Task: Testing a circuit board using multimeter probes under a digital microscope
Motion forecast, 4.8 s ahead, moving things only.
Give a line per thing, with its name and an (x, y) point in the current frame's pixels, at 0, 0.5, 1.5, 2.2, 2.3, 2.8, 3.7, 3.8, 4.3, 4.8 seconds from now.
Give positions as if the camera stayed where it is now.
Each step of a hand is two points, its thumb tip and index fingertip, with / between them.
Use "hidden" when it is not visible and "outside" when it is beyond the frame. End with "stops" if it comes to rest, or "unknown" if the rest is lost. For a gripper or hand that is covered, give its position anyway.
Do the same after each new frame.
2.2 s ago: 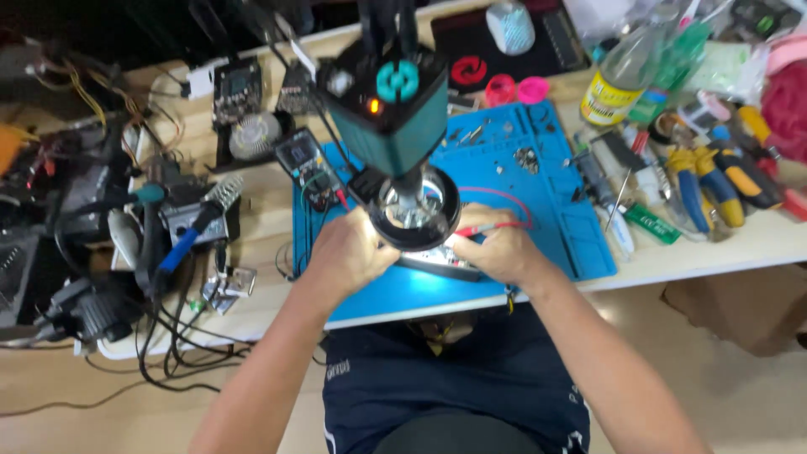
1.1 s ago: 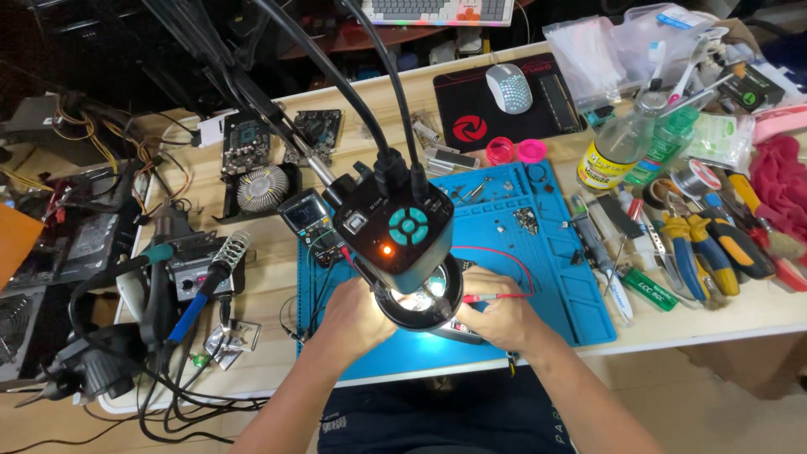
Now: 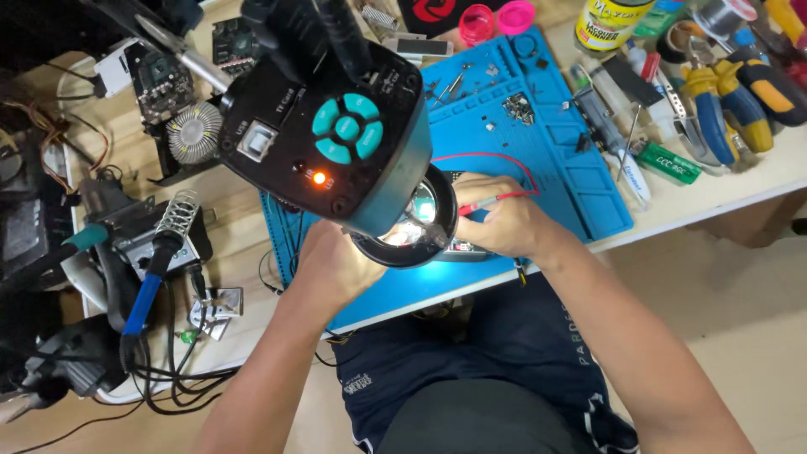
left hand: (402, 229)/(392, 221) (413, 224)/(389, 220) (397, 231)/(381, 234) (394, 231)/(381, 239) (393, 229)/(382, 238) (382, 237)/(374, 248) (382, 239)/(377, 248) (378, 240)/(374, 248) (378, 232)/(372, 246) (376, 224)/(369, 237)
right hand: (440, 216)/(457, 226) (437, 214)/(451, 226) (429, 210)/(446, 224) (433, 211)/(443, 220) (433, 211)/(443, 220) (432, 213)/(436, 219) (434, 211)/(437, 220) (436, 211)/(437, 219) (436, 215)/(432, 216) (446, 224)/(446, 232)

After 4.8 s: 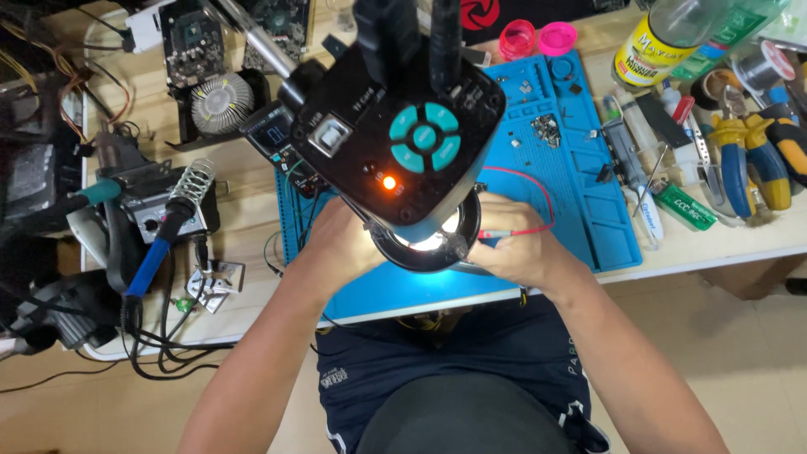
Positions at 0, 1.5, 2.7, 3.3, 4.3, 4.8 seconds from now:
red multimeter probe: (497, 233) (485, 258) (485, 254) (487, 250) (497, 241) (498, 241)
left hand: (388, 224)/(379, 236) (402, 214)/(388, 228) (392, 217)/(379, 231) (390, 230)/(378, 237) (389, 228)/(369, 244) (411, 222)/(398, 226)
right hand: (458, 236)/(458, 243) (464, 248)/(480, 268) (461, 243)/(476, 262) (463, 243)/(468, 254) (463, 239)/(464, 242) (465, 238)/(465, 240)

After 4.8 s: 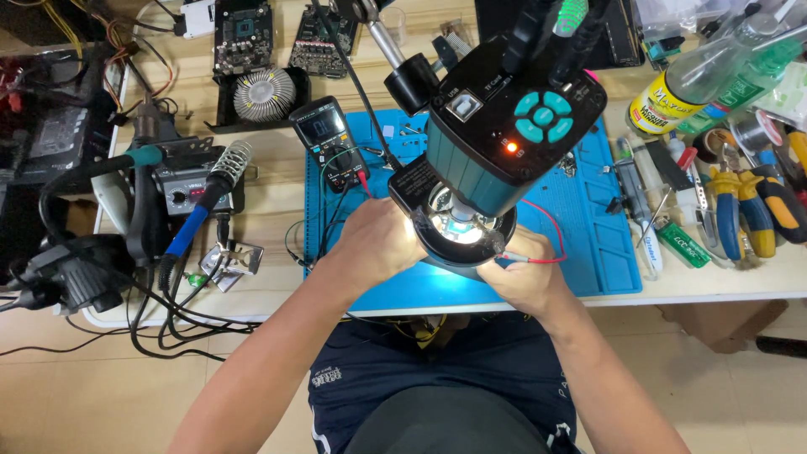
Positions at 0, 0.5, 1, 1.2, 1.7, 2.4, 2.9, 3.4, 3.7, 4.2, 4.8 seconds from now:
red multimeter probe: (513, 257) (513, 256) (514, 256) (514, 256) (517, 257) (508, 317) (539, 271) (525, 234) stops
thin needle probe with green wire: hidden hidden hidden hidden (383, 271) (451, 311) (409, 272) hidden hidden hidden hidden
left hand: (438, 228)/(423, 231) (425, 232)/(411, 236) (423, 233)/(408, 236) (410, 230)/(402, 236) (384, 274)/(389, 271) (465, 313)/(468, 302) (421, 268)/(421, 265) (413, 235)/(403, 251) (415, 237)/(407, 253) (412, 236)/(404, 248) (424, 227)/(423, 226)
right hand: (481, 251)/(482, 253) (481, 252)/(483, 254) (480, 250)/(482, 254) (479, 251)/(483, 255) (484, 251)/(488, 254) (472, 314)/(464, 305) (495, 253)/(492, 248) (469, 231)/(470, 232) (471, 234)/(472, 232) (474, 239)/(480, 232) (479, 232)/(488, 234)

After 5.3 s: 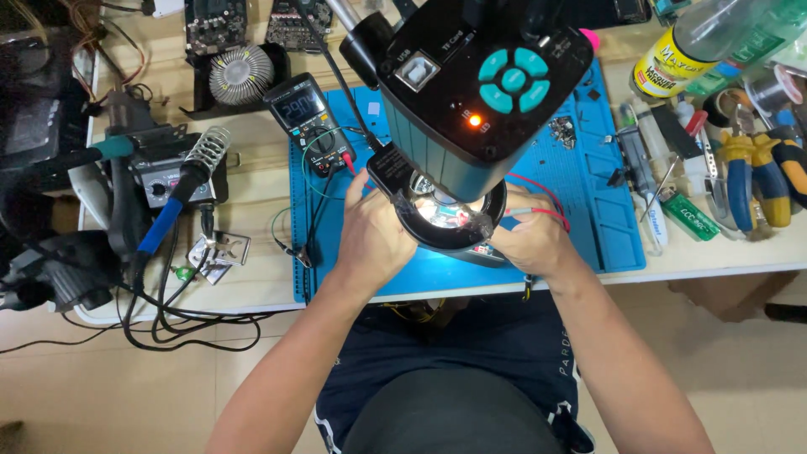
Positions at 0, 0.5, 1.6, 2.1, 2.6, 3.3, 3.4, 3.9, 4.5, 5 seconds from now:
left hand: (423, 207)/(416, 202) (418, 209)/(410, 206) (407, 208)/(406, 207) (404, 214)/(406, 211) (412, 217)/(407, 212) (414, 217)/(410, 212) (414, 216)/(410, 210) (407, 216)/(404, 215) (399, 215)/(396, 222) (403, 220)/(405, 216)
right hand: (470, 216)/(480, 217) (461, 214)/(477, 219) (471, 214)/(481, 220) (465, 216)/(471, 219) (465, 224)/(465, 220) (464, 223)/(469, 214) (465, 222)/(471, 211) (459, 222)/(463, 215) (464, 223)/(466, 210) (467, 223)/(468, 209)

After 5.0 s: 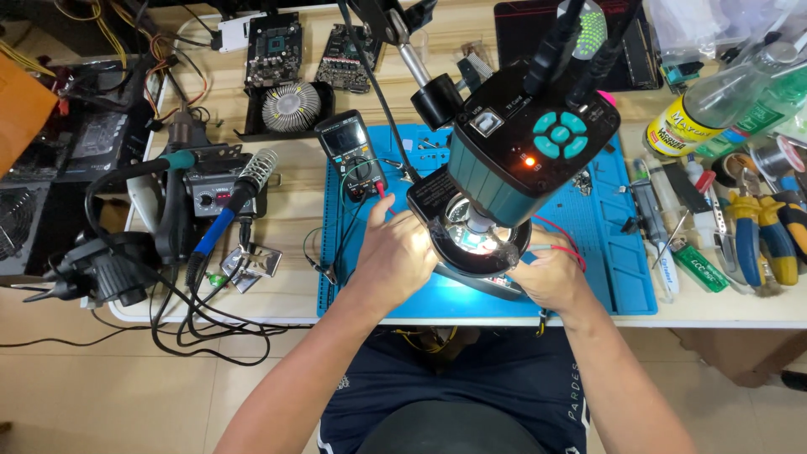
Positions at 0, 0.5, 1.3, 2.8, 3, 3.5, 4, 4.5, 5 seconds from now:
black multimeter probe: hidden hidden hidden hidden hidden hidden (364, 308) (368, 280) (373, 281)
left hand: (428, 244)/(430, 241) (430, 245)/(431, 239) (429, 237)/(422, 239) (365, 240)/(361, 239) (364, 250)/(358, 243) (363, 255)/(347, 253) (377, 289)/(372, 253) (395, 268)/(403, 251) (400, 271)/(404, 253)
right hand: (487, 252)/(489, 239) (488, 252)/(488, 238) (485, 253)/(488, 241) (489, 248)/(491, 239) (490, 249)/(493, 239) (490, 247)/(492, 241) (497, 251)/(493, 251) (503, 258)/(499, 261) (503, 256)/(503, 265)

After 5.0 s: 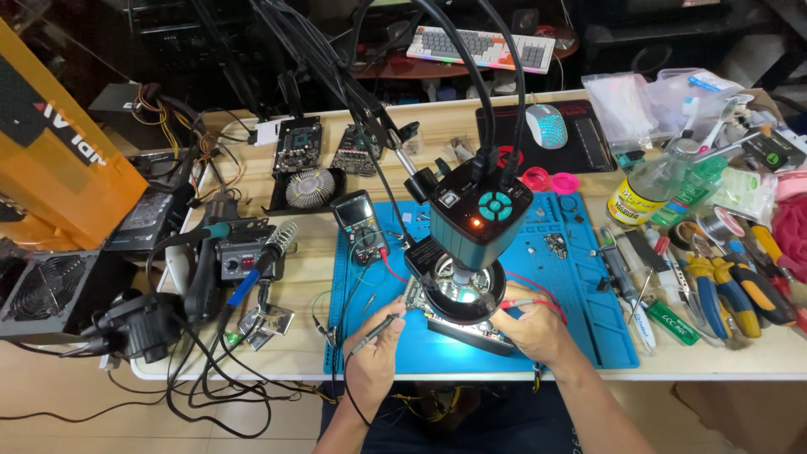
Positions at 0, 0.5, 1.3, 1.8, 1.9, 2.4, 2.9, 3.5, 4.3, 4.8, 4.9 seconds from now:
black multimeter probe: (376, 332) (380, 334) (392, 328) (412, 315) (412, 314) (415, 308) stops
left hand: (400, 322)/(403, 307) (403, 324)/(407, 308) (413, 318)/(418, 304) (438, 312)/(442, 305) (437, 311)/(441, 307) (442, 304)/(433, 299) (445, 308)/(441, 306) (442, 314)/(438, 311) (439, 308)/(441, 312) (440, 307)/(440, 313) (441, 308)/(445, 306)

